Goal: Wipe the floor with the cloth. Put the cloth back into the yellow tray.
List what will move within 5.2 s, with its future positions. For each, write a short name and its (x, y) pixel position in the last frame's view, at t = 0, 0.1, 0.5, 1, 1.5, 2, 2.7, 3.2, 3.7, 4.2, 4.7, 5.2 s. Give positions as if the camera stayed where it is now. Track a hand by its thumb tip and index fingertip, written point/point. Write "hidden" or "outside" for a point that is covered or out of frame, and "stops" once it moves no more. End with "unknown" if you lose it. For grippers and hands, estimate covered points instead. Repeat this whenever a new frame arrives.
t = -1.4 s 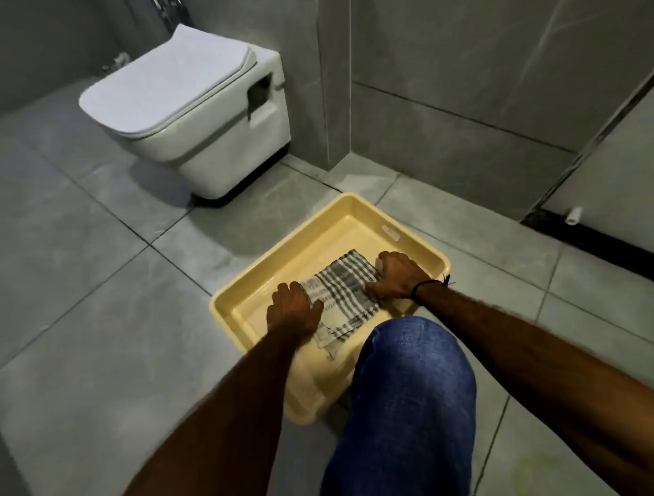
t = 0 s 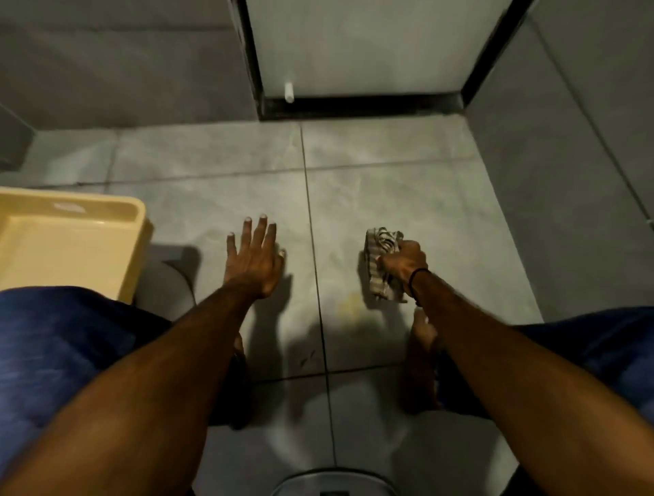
checkered cloth: (383, 263) (392, 269) (373, 278) (361, 324) (321, 353) (323, 328) (311, 360) (342, 273) (372, 263) (324, 269) (275, 177) outside
left hand: (280, 251)/(270, 223) (283, 264)/(272, 236) (296, 285)/(283, 260) (299, 297)/(282, 270) (299, 298)/(283, 269) (299, 299)/(283, 269) (300, 299)/(283, 269) (299, 298)/(283, 268) (300, 299)/(283, 269) (300, 281)/(282, 261) (273, 184)/(277, 167) outside
right hand: (375, 259)/(386, 254) (379, 259)/(393, 261) (372, 287)/(379, 269) (342, 355)/(345, 324) (309, 401)/(302, 363) (302, 367)/(305, 332) (319, 403)/(295, 373) (317, 295)/(325, 269) (357, 283)/(360, 257) (324, 261)/(320, 257) (270, 145)/(257, 161) outside

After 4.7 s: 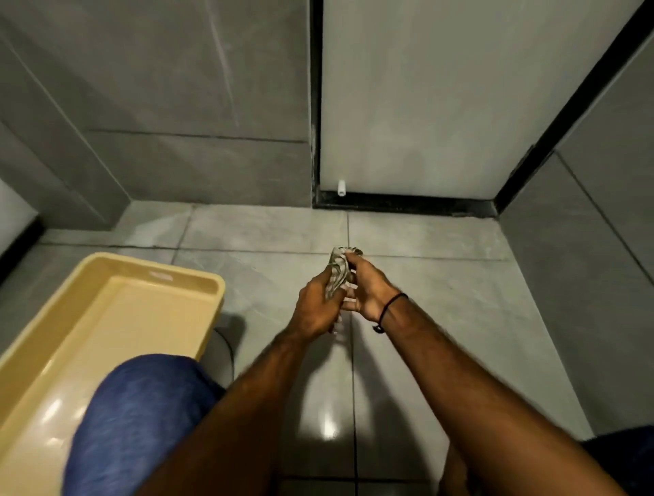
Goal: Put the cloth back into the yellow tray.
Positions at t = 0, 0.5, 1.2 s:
checkered cloth: (340, 274) (139, 234) (116, 361)
left hand: (339, 281)/(343, 266) (114, 230)/(142, 224) (91, 384)/(84, 372)
right hand: (341, 248)/(327, 259) (138, 194)/(137, 208) (131, 320)/(132, 314)

